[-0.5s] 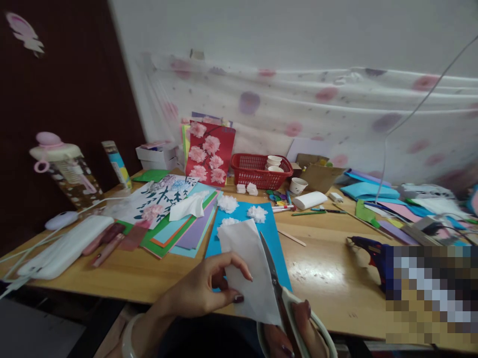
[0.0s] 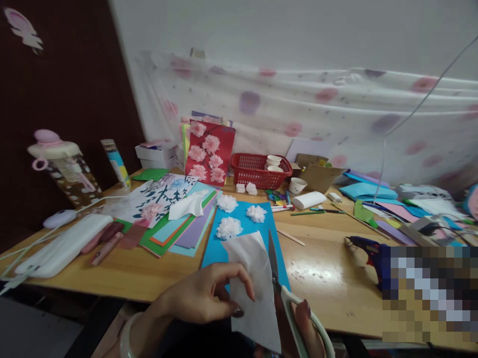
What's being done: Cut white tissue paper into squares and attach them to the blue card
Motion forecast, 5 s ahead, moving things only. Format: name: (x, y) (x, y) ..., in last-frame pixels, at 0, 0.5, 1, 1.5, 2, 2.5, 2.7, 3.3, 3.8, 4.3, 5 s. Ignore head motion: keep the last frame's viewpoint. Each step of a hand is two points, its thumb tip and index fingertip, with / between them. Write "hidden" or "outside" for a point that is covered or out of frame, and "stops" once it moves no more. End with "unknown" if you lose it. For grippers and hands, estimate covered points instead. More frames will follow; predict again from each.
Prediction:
white tissue paper sheet: (255, 284) (252, 282) (250, 261) (254, 284) (258, 279) (250, 267) (249, 267) (257, 270) (265, 276) (268, 283) (261, 283)
scissors with pale green handles: (294, 282) (305, 273) (314, 267) stops
left hand: (237, 316)/(248, 303) (237, 315)/(242, 295) (244, 281)/(239, 273) (253, 281)/(257, 271) (238, 242)/(250, 241) (233, 243)/(254, 242) (237, 248)/(250, 245) (251, 261)/(257, 246) (249, 270)/(253, 273) (253, 277)/(261, 273) (251, 266)/(254, 279)

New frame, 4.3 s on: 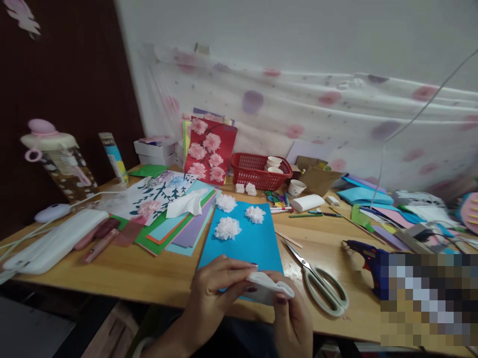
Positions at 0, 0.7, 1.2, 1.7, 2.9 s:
white tissue paper sheet: (267, 286) (259, 285) (253, 286) (260, 275) (221, 229)
scissors with pale green handles: (311, 271) (311, 271) (311, 271) (311, 271) (296, 280)
left hand: (252, 279)/(261, 276) (250, 268)/(252, 281) (245, 264)/(249, 271) (246, 270)/(238, 245) (213, 248)/(211, 228)
right hand: (279, 291)/(258, 281) (282, 275)/(268, 281) (279, 270)/(269, 282) (273, 265)/(266, 276) (307, 302)/(279, 294)

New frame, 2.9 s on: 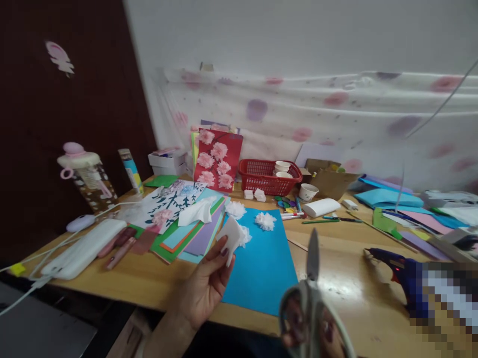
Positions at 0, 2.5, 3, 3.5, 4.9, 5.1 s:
white tissue paper sheet: (231, 237) (250, 260) (253, 267) (263, 277) (263, 286) (259, 279)
scissors with pale green handles: (311, 292) hidden hidden (291, 309) (338, 287) (338, 287)
left hand: (223, 256)/(221, 236) (246, 282)/(239, 264) (249, 290)/(245, 272) (260, 301)/(255, 282) (242, 289)/(259, 308) (245, 279)/(240, 290)

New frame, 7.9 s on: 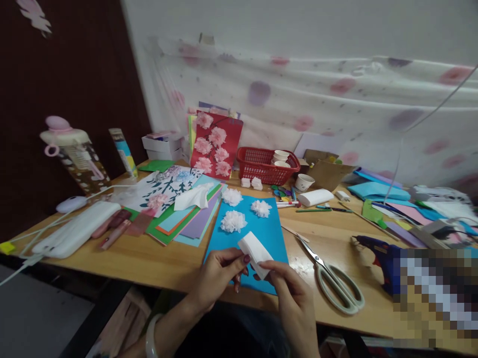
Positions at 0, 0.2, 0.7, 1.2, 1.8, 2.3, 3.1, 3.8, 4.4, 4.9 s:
white tissue paper sheet: (255, 254) (253, 256) (254, 255) (251, 258) (252, 266) (247, 265) (252, 271) (256, 279) (248, 256) (223, 230)
left hand: (254, 255)/(257, 265) (252, 255)/(248, 275) (243, 253)/(249, 261) (247, 249)/(242, 270) (245, 257)/(240, 275) (244, 262)/(240, 281) (250, 268)/(237, 283) (251, 268)/(249, 278) (242, 251)/(236, 259) (216, 234)/(210, 244)
right hand: (270, 269)/(260, 267) (268, 273)/(259, 276) (268, 277)/(255, 281) (265, 280)/(253, 285) (267, 285)/(261, 288) (263, 285)/(259, 289) (273, 295)/(255, 258) (249, 287)/(244, 291) (269, 274)/(264, 275) (328, 279)/(332, 280)

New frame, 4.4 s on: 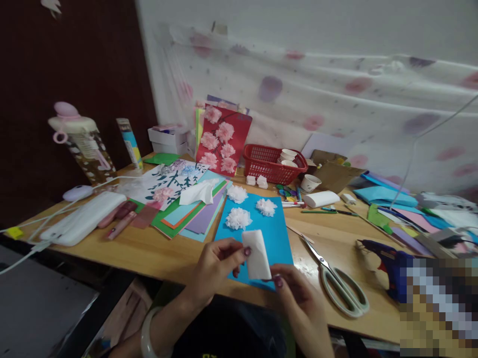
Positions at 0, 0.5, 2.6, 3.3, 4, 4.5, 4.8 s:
white tissue paper sheet: (256, 255) (229, 226) (260, 230) (257, 235) (256, 236) (260, 242) (269, 253)
scissors with pale green handles: (329, 270) (329, 270) hidden (296, 289) (291, 286) (290, 286) (296, 284)
left hand: (251, 250)/(244, 257) (223, 231)/(217, 240) (258, 227)/(241, 243) (252, 231)/(244, 242) (254, 232)/(242, 241) (257, 237)/(245, 246) (265, 246)/(255, 256)
right hand: (277, 273)/(271, 274) (332, 281)/(336, 282) unknown

